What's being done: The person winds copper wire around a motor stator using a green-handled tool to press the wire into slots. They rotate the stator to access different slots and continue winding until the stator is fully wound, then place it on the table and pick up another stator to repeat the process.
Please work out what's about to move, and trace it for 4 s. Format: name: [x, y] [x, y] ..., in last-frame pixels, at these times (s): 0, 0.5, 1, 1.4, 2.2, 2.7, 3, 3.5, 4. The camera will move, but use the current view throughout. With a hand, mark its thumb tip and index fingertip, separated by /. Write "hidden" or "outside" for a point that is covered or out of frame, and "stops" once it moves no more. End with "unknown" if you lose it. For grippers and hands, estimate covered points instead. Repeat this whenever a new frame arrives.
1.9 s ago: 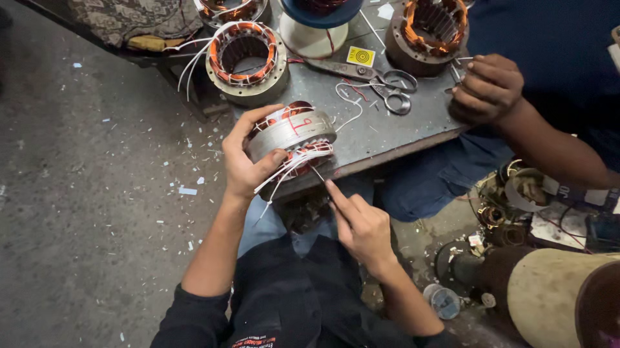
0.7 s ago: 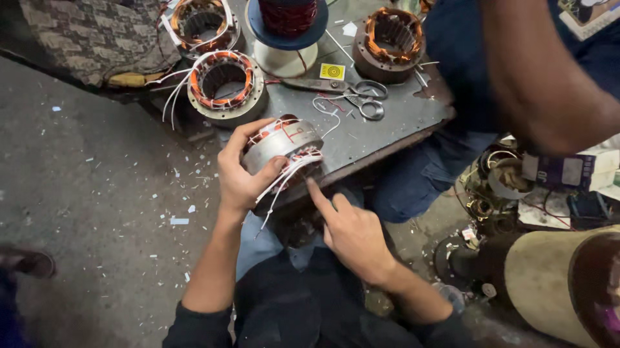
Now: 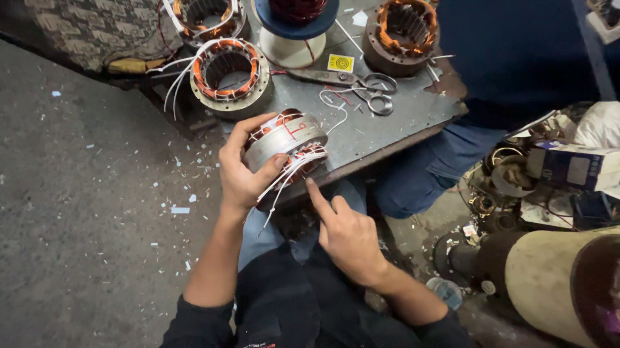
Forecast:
copper-wound stator with red markings: [286, 147] [287, 146] [284, 154] [283, 151] [284, 155] [268, 157] [271, 156] [277, 157] [267, 153]
green-handled tool: [309, 180] [314, 195] [308, 184] [311, 189] [316, 200] [297, 193] [293, 186] hidden hidden
left hand: [284, 156]/[271, 117] [287, 160]/[270, 123] [278, 162]/[261, 124] [275, 164]/[258, 125] [269, 147]/[268, 140] [224, 159]/[242, 155] [228, 157]/[246, 154] [240, 164]/[254, 155] [239, 141]/[245, 129]
right hand: [325, 218]/[309, 179] [314, 218]/[306, 178] [323, 215]/[310, 182] [320, 214]/[302, 178] [318, 215]/[299, 176] [316, 222]/[300, 192] [314, 212]/[297, 185] [312, 222]/[291, 183] [311, 211]/[286, 172]

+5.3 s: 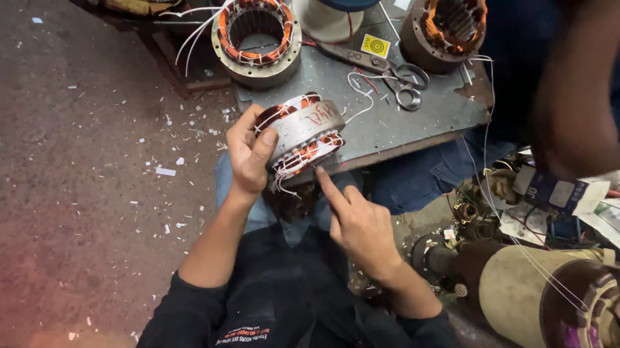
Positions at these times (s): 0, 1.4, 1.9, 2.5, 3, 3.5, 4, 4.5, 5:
copper-wound stator with red markings: [301, 134] [305, 139] [301, 137] [291, 133] [293, 135] [294, 136] [291, 137] stops
green-handled tool: [318, 169] [330, 184] hidden hidden hidden hidden hidden [308, 168] [325, 173]
left hand: [271, 132]/[274, 130] [272, 138]/[279, 128] [271, 136]/[278, 126] [266, 131]/[275, 127] [266, 136]/[274, 125] [268, 133]/[272, 130] [263, 139]/[267, 131] [258, 137]/[264, 127] [264, 136]/[266, 130]
right hand: [335, 209]/[320, 167] [330, 204]/[317, 158] [326, 196]/[317, 157] [316, 197]/[306, 160] [319, 199]/[307, 159] [321, 196]/[305, 156] [330, 209]/[312, 167] [327, 195]/[311, 166] [320, 197]/[299, 158]

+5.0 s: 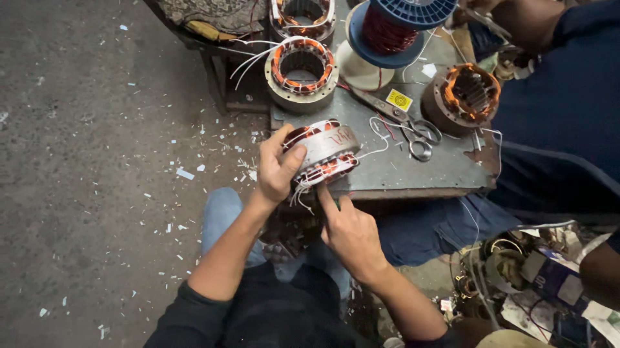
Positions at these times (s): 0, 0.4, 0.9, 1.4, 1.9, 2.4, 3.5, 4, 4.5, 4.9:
copper-wound stator with red markings: [322, 153] [323, 151] [327, 149] [285, 173] [209, 267] [201, 252] [343, 83] [316, 91] stops
copper-wound stator with long white leads: [301, 74] [301, 74] [301, 74] [301, 74] [314, 84] [333, 81] [395, 260] [382, 254] [356, 223] [348, 198]
green-handled tool: [343, 197] [354, 203] [369, 211] [392, 162] [367, 123] [346, 91] [407, 292] [414, 288] [400, 258] [393, 195]
left hand: [302, 149]/[303, 147] [306, 145]/[306, 141] [316, 145]/[318, 132] [244, 160]/[265, 156] [170, 259]/[189, 249] [164, 244]/[181, 236] [344, 123]/[350, 96] [374, 129]/[391, 109] outside [320, 139]/[344, 147]
right hand: [331, 220]/[322, 179] [332, 216]/[323, 173] [369, 240]/[375, 212] [372, 155]/[384, 142] [308, 123]/[324, 85] [323, 110]/[344, 92] [377, 291]/[398, 275] [374, 294]/[394, 271] [373, 281]/[392, 251] [368, 230]/[367, 184]

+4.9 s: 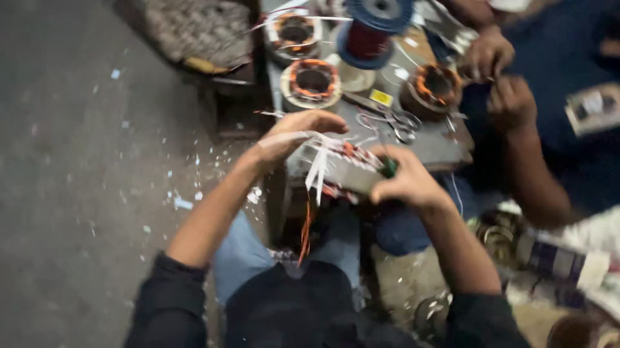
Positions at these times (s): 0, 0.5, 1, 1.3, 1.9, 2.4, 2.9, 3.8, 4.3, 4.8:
copper-wound stator with long white leads: [347, 170] [325, 142] [337, 145] [336, 144] [340, 145] [340, 143] [337, 148] [330, 145] [330, 146] [324, 146]
green-handled tool: [387, 166] [403, 162] [341, 178] [336, 176] [335, 177] hidden hidden hidden [344, 198] [346, 198]
left hand: [317, 117]/[339, 124] [291, 107]/[303, 117] [299, 122]/[312, 127] [311, 157]/[312, 119] [317, 160]/[316, 127] [331, 163]/[318, 129] [325, 158]/[311, 131] [313, 158]/[301, 125] stops
right hand: [368, 201]/[363, 160] [385, 155]/[389, 138] [346, 206]/[345, 178] [348, 204]/[340, 175] [344, 214]/[337, 174] [336, 209]/[332, 167] [340, 209]/[335, 168] [347, 201]/[339, 173] [338, 211]/[332, 169] [329, 202]/[323, 167]

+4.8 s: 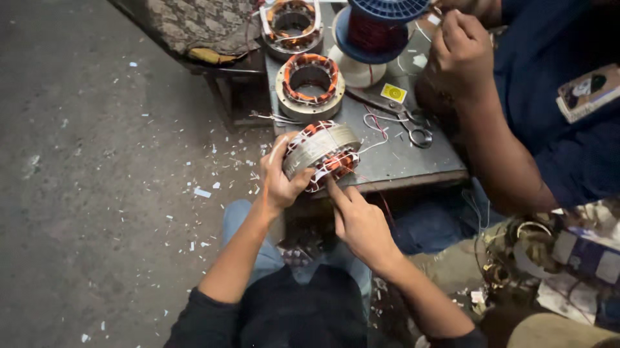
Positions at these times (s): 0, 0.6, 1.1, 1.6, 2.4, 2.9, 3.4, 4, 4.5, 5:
copper-wound stator with long white leads: [322, 155] [327, 162] [324, 162] [322, 164] [321, 166] [320, 169] [316, 173] [319, 170] [325, 171] [321, 168]
green-handled tool: [353, 206] [355, 206] [339, 197] [338, 190] [351, 207] [337, 197] hidden hidden [356, 208] [340, 197]
left hand: [316, 169]/[299, 130] [319, 174]/[302, 142] [316, 176]/[301, 144] [314, 179]/[299, 145] [309, 186]/[294, 152] [302, 191]/[292, 154] [302, 197]/[289, 161] [310, 200]/[288, 154] [319, 180]/[307, 154] [312, 182]/[298, 146]
right hand: [335, 209]/[327, 173] [352, 219]/[343, 175] [353, 233]/[343, 199] [353, 218]/[343, 190] [349, 230]/[335, 184] [348, 224]/[340, 195] [347, 237]/[331, 197] [344, 230]/[330, 185] [352, 218]/[341, 181] [354, 227]/[343, 194]

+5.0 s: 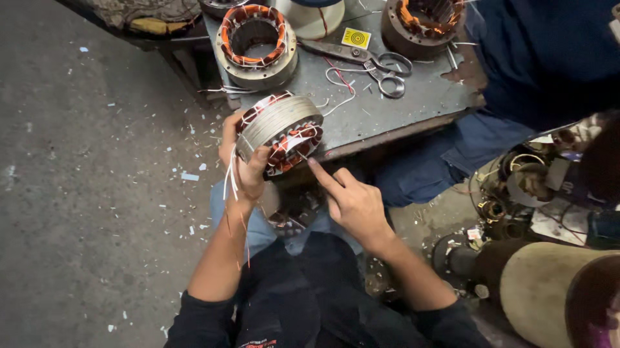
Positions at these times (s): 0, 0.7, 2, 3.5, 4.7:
right hand: [328, 190]/[309, 157] [344, 191]/[310, 153] [327, 198]/[307, 157] [336, 202]/[311, 168] [317, 191]/[297, 153]

